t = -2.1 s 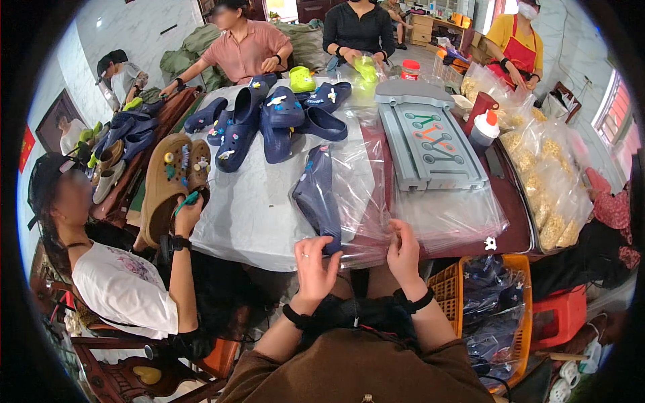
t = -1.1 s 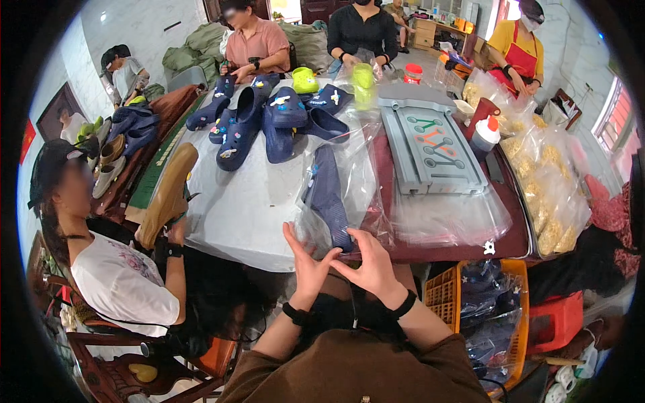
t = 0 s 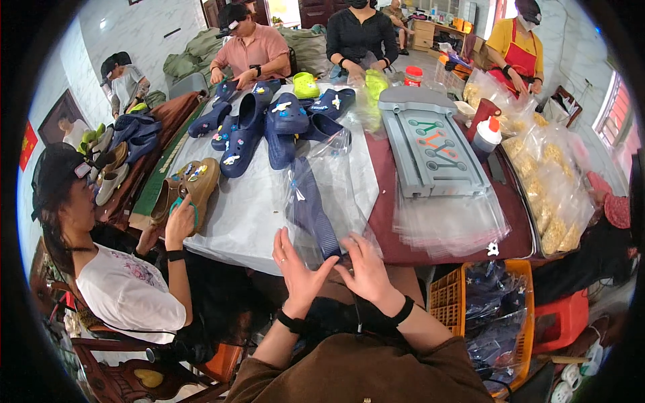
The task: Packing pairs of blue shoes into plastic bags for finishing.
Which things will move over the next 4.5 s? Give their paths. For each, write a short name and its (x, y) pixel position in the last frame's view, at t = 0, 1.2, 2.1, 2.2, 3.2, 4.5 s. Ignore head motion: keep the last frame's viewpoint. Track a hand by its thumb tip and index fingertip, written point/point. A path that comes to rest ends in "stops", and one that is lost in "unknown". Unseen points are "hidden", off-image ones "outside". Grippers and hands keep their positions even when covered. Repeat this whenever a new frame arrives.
navy blue clog with charms: (309, 207) (305, 193) stops
navy blue clog with charms: (287, 114) (287, 114) (366, 221) (365, 220) (392, 280) (374, 292)
clear plastic bag: (331, 199) (333, 200) (335, 181) (335, 181) (335, 181) (328, 194)
left hand: (326, 256)/(287, 229) (294, 144)/(290, 113) (310, 227)/(308, 199) (313, 229)/(312, 202) (322, 252)/(308, 213) (338, 228)/(337, 217)
right hand: (338, 267)/(347, 241) (365, 271)/(368, 255) (395, 274)/(407, 249) (400, 272)/(416, 246) (426, 320)/(429, 284) (418, 332)/(419, 296)

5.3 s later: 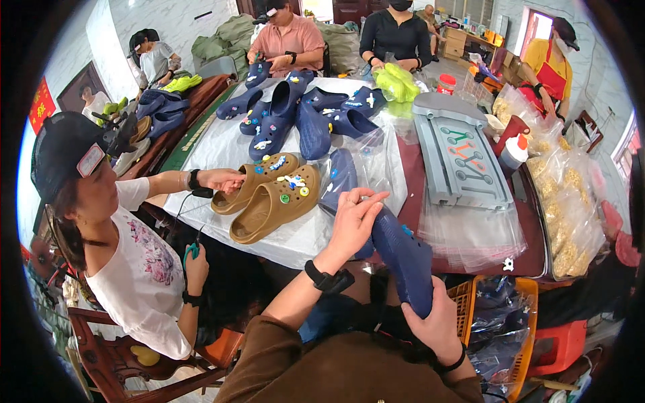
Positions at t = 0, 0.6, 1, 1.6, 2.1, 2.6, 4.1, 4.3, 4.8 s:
navy blue clog with charms: (340, 181) (340, 181) (340, 181) (340, 181) (340, 181) (340, 181) (395, 195) (391, 193) (386, 202)
navy blue clog with charms: (403, 257) (398, 269) (404, 253) (391, 255) (351, 253) (340, 253) (411, 226) (410, 225) (412, 219)
clear plastic bag: (363, 179) (365, 186) (367, 183) (364, 193) (362, 189) (363, 189) (405, 195) (408, 194) (404, 202)
left hand: (378, 207)/(386, 194) (387, 223)/(399, 210) (390, 223)/(400, 207) (377, 288)/(361, 241) (327, 284)/(317, 252) (304, 281)/(301, 254) (371, 253)/(362, 235) (378, 243)/(364, 220) (378, 259)/(366, 233)
right hand: (404, 306)/(430, 274) (396, 303)/(417, 273) (393, 300)/(420, 264) (378, 287)/(397, 256) (403, 244)/(406, 235) (388, 237)/(390, 232) (411, 263)/(430, 248) (389, 292)/(411, 266) (389, 277)/(404, 274)

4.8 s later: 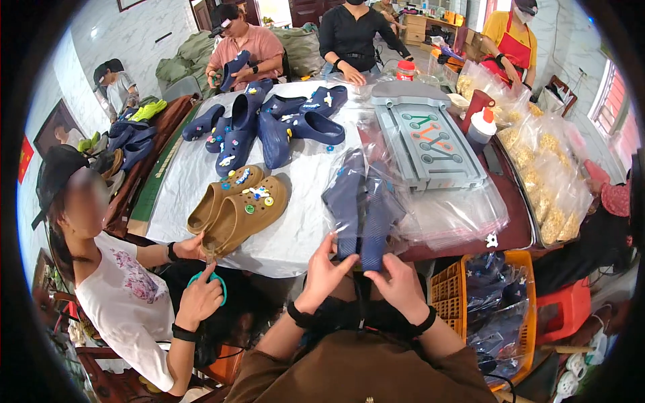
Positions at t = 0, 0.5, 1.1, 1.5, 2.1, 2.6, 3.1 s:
navy blue clog with charms: (346, 199) (332, 198) (328, 195) (338, 194) (344, 198) stops
navy blue clog with charms: (380, 212) (363, 211) (358, 209) (364, 208) (375, 204) stops
clear plastic bag: (367, 196) (357, 201) (354, 202) (360, 201) stops
left hand: (353, 256)/(337, 232) (358, 273)/(338, 236) (353, 258)/(332, 225) (356, 256)/(337, 225) (372, 258)/(360, 229) (368, 275)/(364, 245) (348, 262)/(317, 226)
right hand: (365, 272)/(381, 267) (391, 251)/(402, 236) (383, 248)/(386, 251) (379, 258)/(384, 259) (387, 255)/(383, 247) (383, 272)/(397, 244) (353, 265)/(386, 218)

